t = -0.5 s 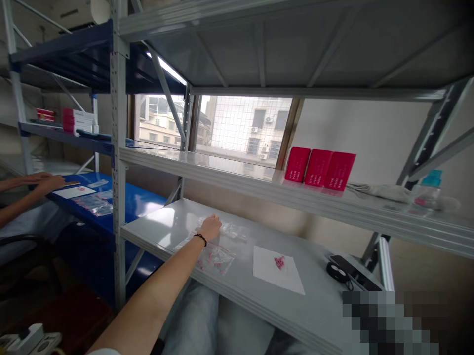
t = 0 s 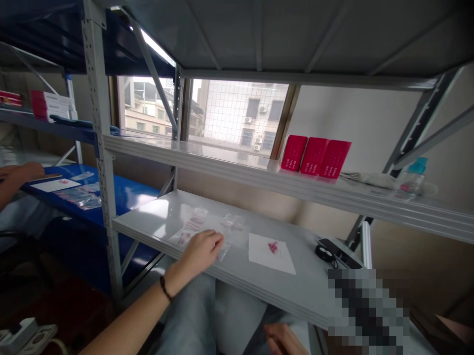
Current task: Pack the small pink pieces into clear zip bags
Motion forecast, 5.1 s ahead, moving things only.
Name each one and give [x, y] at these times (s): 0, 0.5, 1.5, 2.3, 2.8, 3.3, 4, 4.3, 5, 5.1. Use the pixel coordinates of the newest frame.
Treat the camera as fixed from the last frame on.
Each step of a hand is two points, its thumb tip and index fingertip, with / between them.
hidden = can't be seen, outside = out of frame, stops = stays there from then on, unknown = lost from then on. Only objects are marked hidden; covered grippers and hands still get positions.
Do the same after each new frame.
small clear zip bag: [221, 244] [231, 351] outside [257, 249] stops
left hand: [220, 244]/[222, 250] [225, 349]/outside outside/[237, 341] [260, 247]/[263, 241] [259, 246]/[263, 242] [262, 252]/[264, 244] [264, 256]/[265, 244] [262, 253]/[264, 244] [258, 248]/[261, 242] [258, 248]/[261, 241]

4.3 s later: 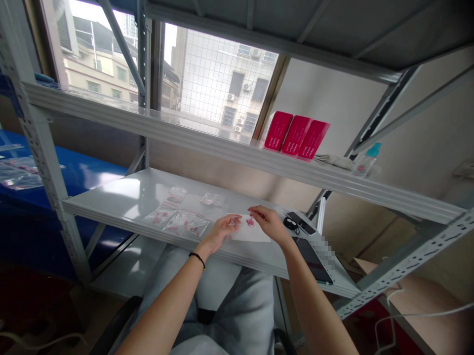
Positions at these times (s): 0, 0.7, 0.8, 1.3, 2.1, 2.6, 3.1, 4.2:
small clear zip bag: [233, 224] [234, 223] [234, 224] [234, 223] [233, 223] [234, 222] [233, 223] [230, 253]
left hand: [240, 226]/[242, 218] [237, 222]/[240, 216] [237, 222]/[240, 216] [237, 221]/[240, 216] [236, 220]/[239, 215] [236, 220]/[239, 216] [236, 220]/[239, 216] [234, 252]/[235, 256]
right hand: [251, 216]/[245, 215] [263, 226]/[256, 221] [264, 224]/[257, 220] [259, 227]/[251, 224] [256, 225]/[251, 225] [255, 223]/[253, 225] [254, 223]/[252, 225] [239, 254]/[233, 257]

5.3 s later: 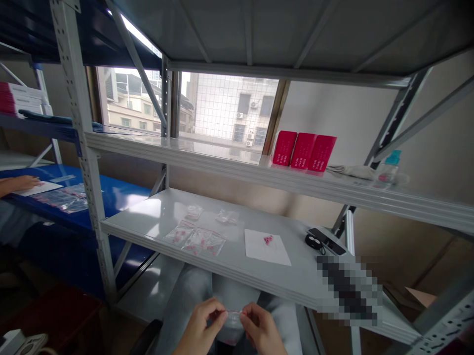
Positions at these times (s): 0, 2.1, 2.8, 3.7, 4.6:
small clear zip bag: hidden [216, 236] [227, 334] [224, 348] [250, 239]
left hand: [228, 311]/[226, 324] [214, 233]/[216, 236] [220, 324]/[221, 336] outside/[240, 335] [255, 237]/[256, 233]
right hand: [239, 311]/[243, 323] [273, 316]/[268, 314] [232, 344]/[221, 336] outside [279, 236]/[271, 235]

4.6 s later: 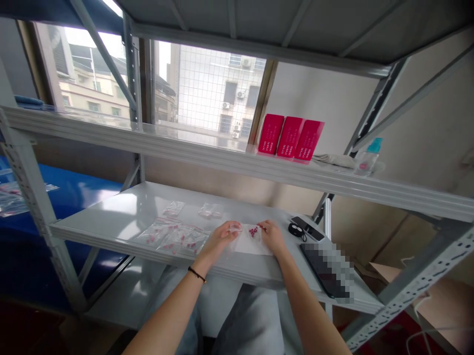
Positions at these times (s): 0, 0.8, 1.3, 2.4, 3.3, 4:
right hand: [264, 227]/[256, 226] [263, 230]/[256, 228] [262, 231]/[256, 230] [254, 221]/[251, 222] [258, 235]/[251, 234] [256, 233]/[252, 234]

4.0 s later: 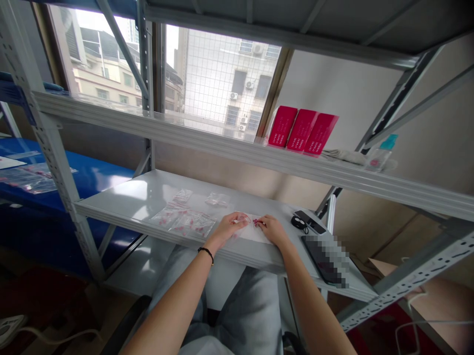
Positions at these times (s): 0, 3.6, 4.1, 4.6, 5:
small clear zip bag: hidden [210, 199] [230, 222] [215, 317] [214, 315]
left hand: [248, 222]/[248, 219] [205, 205]/[206, 204] [226, 229]/[227, 232] [209, 316]/[212, 326] [213, 309]/[210, 325]

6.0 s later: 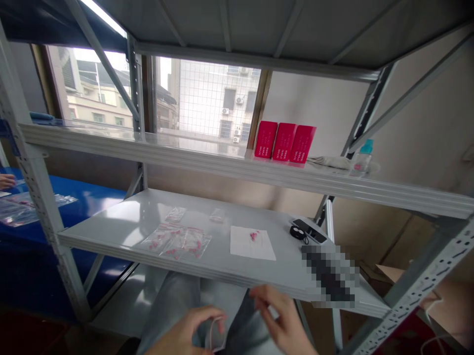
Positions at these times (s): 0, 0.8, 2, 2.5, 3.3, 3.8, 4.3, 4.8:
small clear zip bag: [214, 333] [232, 235] stops
left hand: outside/[228, 320] [230, 230]/[235, 225] [235, 238]/[237, 227] [237, 240]/[238, 229] [235, 238]/[239, 230] [234, 237]/[238, 230] [232, 235]/[237, 229] [230, 234]/[236, 228]
right hand: [260, 297]/[250, 292] [260, 230]/[256, 231] [260, 233]/[257, 234] [260, 230]/[257, 233] [256, 224]/[249, 222] [261, 236]/[254, 239] stops

